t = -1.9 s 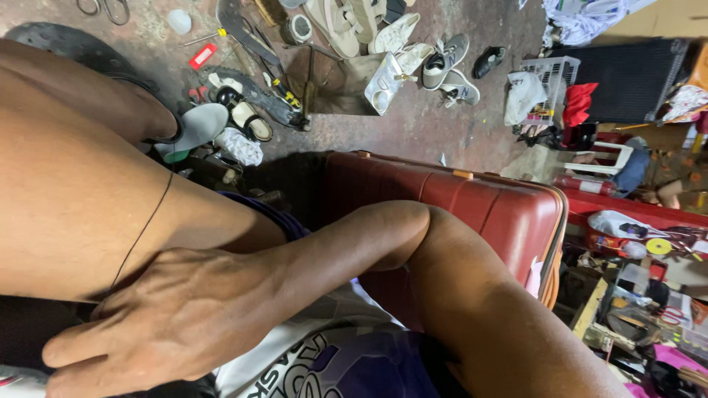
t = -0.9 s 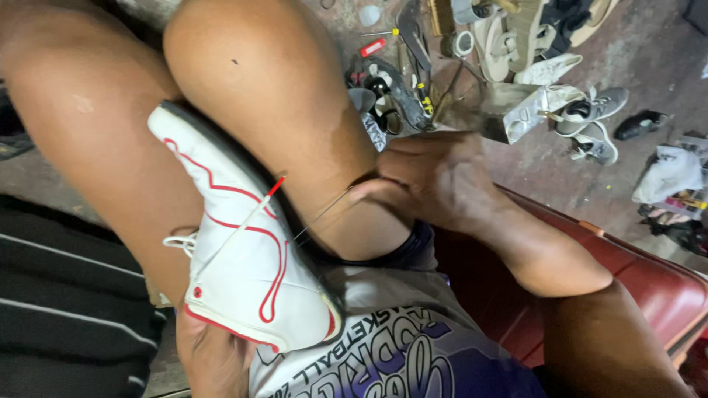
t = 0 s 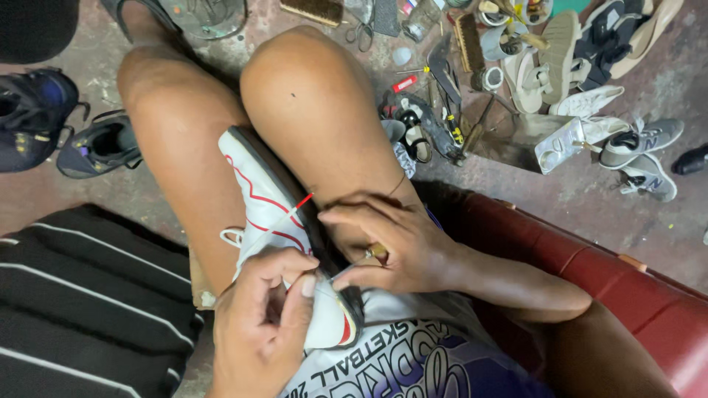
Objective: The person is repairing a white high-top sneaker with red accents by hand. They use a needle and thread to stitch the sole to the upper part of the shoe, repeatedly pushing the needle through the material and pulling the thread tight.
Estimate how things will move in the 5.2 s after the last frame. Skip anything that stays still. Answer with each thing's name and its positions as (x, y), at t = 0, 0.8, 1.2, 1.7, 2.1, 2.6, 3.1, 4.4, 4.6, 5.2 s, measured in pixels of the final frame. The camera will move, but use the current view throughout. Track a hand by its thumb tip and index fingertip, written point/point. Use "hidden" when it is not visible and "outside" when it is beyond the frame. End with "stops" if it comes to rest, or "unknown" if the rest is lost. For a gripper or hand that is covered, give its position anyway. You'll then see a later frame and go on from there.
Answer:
white sneaker with red trim: (277, 227) (283, 223) (282, 223) (279, 214) (285, 247) (282, 234) (283, 238) (290, 254) (297, 251) (275, 232)
wooden-handled stitching awl: (374, 254) hidden hidden (355, 265) (385, 249) (362, 243) (363, 246) (349, 266) (352, 257) (325, 259)
black thread: (382, 197) (359, 212) (382, 208) (392, 207) (358, 228) (387, 203) (386, 203) (379, 206) (384, 199) (368, 182)
left hand: (309, 279)/(306, 261) (357, 290)/(309, 203) (356, 295)/(306, 208) (347, 286)/(292, 211) (274, 328)/(274, 315) (260, 305)/(258, 323) (279, 319)/(272, 306) (315, 304)/(306, 277) (314, 312)/(308, 285) (273, 305)/(271, 255)
right hand: (346, 302)/(333, 240) (406, 193)/(392, 177) (624, 28)/(617, 18) (366, 256)/(344, 227) (372, 271)/(355, 218) (319, 293)/(321, 212) (327, 298)/(321, 201) (315, 272)/(321, 272) (319, 262)/(324, 264) (394, 189)/(373, 180)

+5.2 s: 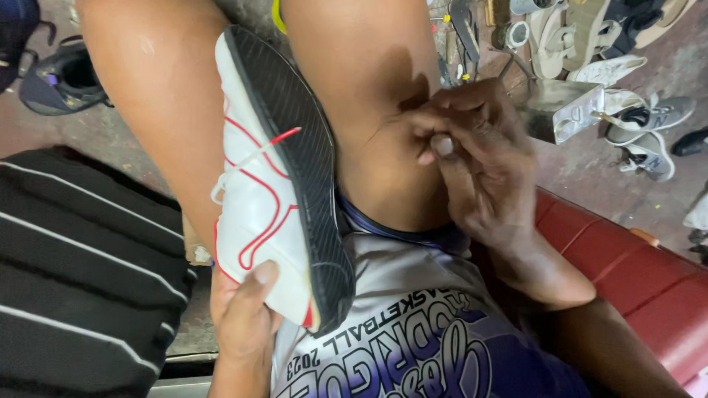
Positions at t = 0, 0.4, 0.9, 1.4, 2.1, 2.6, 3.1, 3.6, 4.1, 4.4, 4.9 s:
white sneaker with red trim: (277, 188) (289, 188) (283, 181) (285, 189) (282, 187) (364, 170) (367, 183) (350, 175) (307, 187) (299, 210) (301, 193)
wooden-handled stitching awl: (339, 220) (318, 220) (322, 211) (328, 202) (326, 202) hidden hidden hidden hidden (394, 213) (387, 202)
black thread: (382, 127) (382, 127) (382, 127) (382, 127) (382, 127) (209, 313) (267, 276) (335, 233) (413, 182) (390, 139) (398, 139)
left hand: (273, 268)/(269, 213) (249, 278)/(261, 213) (290, 269)/(271, 216) (320, 260)/(302, 219) (300, 268)/(293, 248) (171, 281)/(142, 264) (251, 242)/(232, 230) (336, 297)/(330, 275) (220, 299)/(247, 299) (286, 246)/(298, 231) (305, 248)/(300, 219)
right hand: (434, 143)/(408, 132) (360, 226)/(335, 214) (361, 220)/(333, 203) (358, 205)/(328, 190) (335, 202)/(337, 197) (409, 170)/(403, 168) (433, 161)/(417, 152) (415, 156)/(406, 156) (375, 186)/(365, 181) (371, 213)/(353, 207) (368, 209)/(338, 199)

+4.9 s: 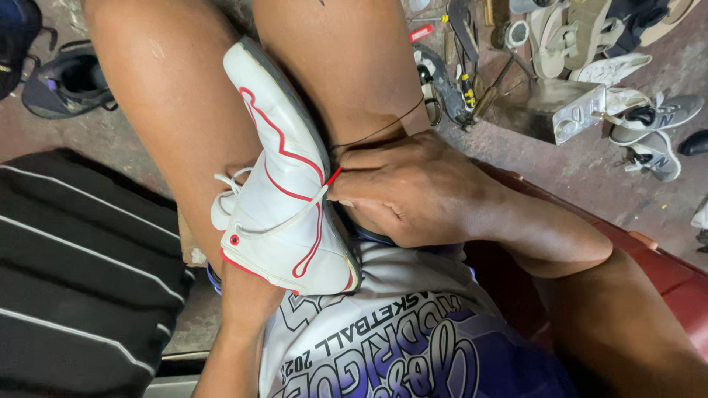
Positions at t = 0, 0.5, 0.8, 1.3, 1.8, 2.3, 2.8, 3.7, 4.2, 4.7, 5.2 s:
white sneaker with red trim: (285, 188) (267, 184) (274, 190) (267, 175) (267, 175) (267, 175) (261, 164) (230, 166) (271, 163) (268, 165) (268, 180)
wooden-handled stitching awl: (374, 195) (368, 185) (365, 179) (382, 184) (403, 190) (402, 188) (375, 208) (421, 212) hidden hidden hidden
black thread: (382, 129) (362, 124) (360, 130) (354, 184) (356, 144) (337, 194) (358, 144) (398, 120) (363, 155) (364, 147) (350, 184)
left hand: (297, 244)/(290, 215) (291, 239)/(269, 204) (289, 245)/(267, 213) (273, 271)/(240, 256) (296, 251)/(285, 245) (299, 249)/(286, 216) (311, 207)/(310, 197) (269, 249)/(291, 209) (361, 252)/(302, 182) (360, 248)/(295, 169) (272, 272)/(266, 272)
right hand: (354, 203)/(322, 193) (331, 209)/(336, 186) (342, 196)/(398, 170) (381, 213)/(433, 180) (374, 259)/(367, 200) (367, 214)/(358, 189) (378, 214)/(377, 203) (385, 235)/(385, 231) (399, 129)/(399, 117) (531, 35)/(528, 23) (378, 194)/(347, 162)

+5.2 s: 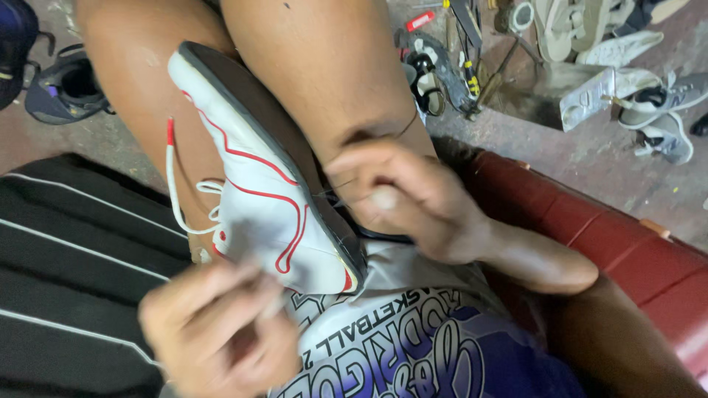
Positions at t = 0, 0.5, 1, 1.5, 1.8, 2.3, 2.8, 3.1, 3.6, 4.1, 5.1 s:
white sneaker with red trim: (263, 182) (271, 192) (268, 186) (265, 188) (268, 190) (269, 188) (265, 183) (263, 191) (269, 196) (275, 208) (266, 194)
wooden-handled stitching awl: hidden (375, 207) (360, 203) (370, 200) (399, 187) (338, 194) (328, 183) (331, 193) (414, 161) (377, 160) hidden
black thread: (343, 185) (353, 192) (388, 157) (347, 174) (345, 184) (335, 206) (328, 197) (326, 207) (361, 192) (340, 210) (420, 118)
left hand: (271, 273)/(262, 274) (300, 258)/(297, 233) (201, 283)/(205, 307) (303, 269)/(297, 244) (301, 255)/(278, 224) (192, 274)/(202, 297) (313, 259)/(280, 226) (303, 254)/(251, 221) (288, 273)/(292, 249) (297, 274)/(290, 259) (252, 285)/(240, 224)
right hand: (374, 194)/(343, 161) (329, 253)/(325, 172) (312, 236)/(317, 173) (340, 238)/(334, 141) (366, 241)/(356, 137) (332, 231)/(333, 183) (336, 224)/(330, 181) (337, 223)/(335, 185) (382, 180)/(389, 179) (358, 173)/(373, 195) (430, 123)/(405, 114)

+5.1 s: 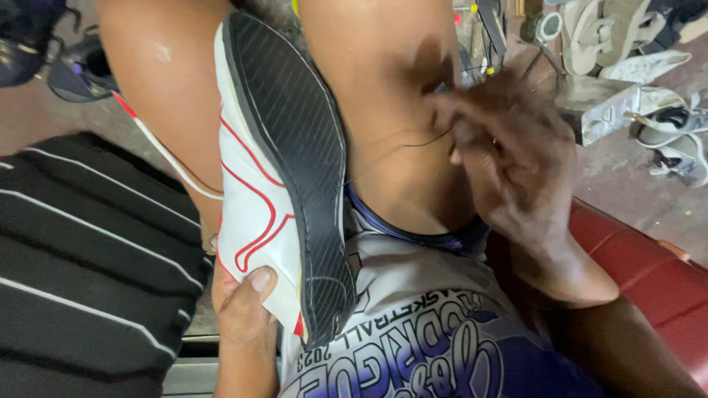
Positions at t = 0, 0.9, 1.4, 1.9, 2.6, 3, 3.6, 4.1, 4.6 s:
white sneaker with red trim: (282, 182) (295, 172) (293, 175) (291, 166) (352, 171) (370, 170) (295, 193) (304, 202) (305, 190)
wooden-handled stitching awl: hidden (335, 183) (331, 179) hidden hidden hidden (341, 197) hidden hidden
black thread: (398, 147) (398, 147) (398, 147) (398, 147) (241, 256) (221, 250) (439, 120) (380, 123) (414, 114)
left hand: (265, 272)/(254, 211) (306, 256)/(297, 211) (327, 248)/(318, 233) (331, 238)/(316, 205) (148, 268)/(143, 260) (296, 257)/(285, 247) (299, 244)/(310, 233) (326, 243)/(310, 209) (319, 239)/(315, 212)
right hand: (460, 118)/(434, 107) (383, 194)/(351, 173) (370, 182)/(342, 168) (338, 179)/(344, 170) (403, 158)/(400, 157) (413, 142)/(414, 151) (363, 203)/(346, 195) (364, 197)/(353, 187) (375, 200)/(363, 183)

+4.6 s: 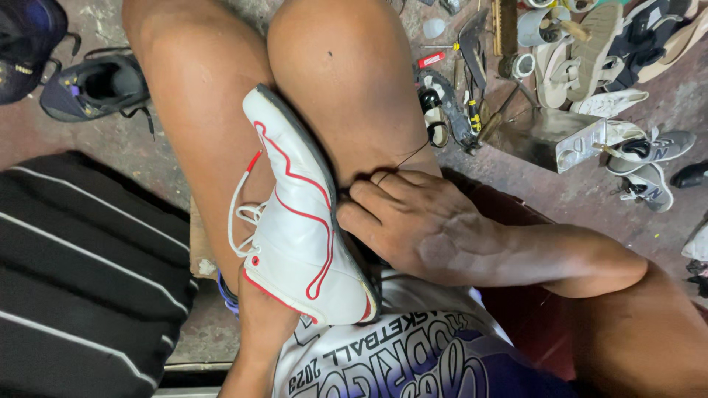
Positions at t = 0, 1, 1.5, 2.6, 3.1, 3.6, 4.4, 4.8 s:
white sneaker with red trim: (297, 219) (297, 219) (305, 200) (309, 193) (287, 182) (289, 213) stops
wooden-handled stitching awl: hidden (422, 208) (409, 281) hidden (363, 244) (402, 228) (382, 217) (383, 218)
black thread: (407, 158) (369, 212) (431, 179) (392, 201) (422, 172) (377, 212) (408, 173) (406, 172)
left hand: (308, 265)/(304, 238) (310, 289)/(290, 262) (349, 254)/(343, 228) (385, 270)/(355, 175) (375, 253)/(332, 167) (278, 308)/(283, 290) (198, 299)/(199, 322) (301, 292)/(295, 271)
right hand: (367, 231)/(355, 216) (391, 225)/(445, 206) (410, 316)/(405, 291) (574, 81)/(568, 82) (387, 220)/(358, 189) (369, 272)/(362, 203) (330, 264)/(341, 183) (335, 261)/(341, 181)

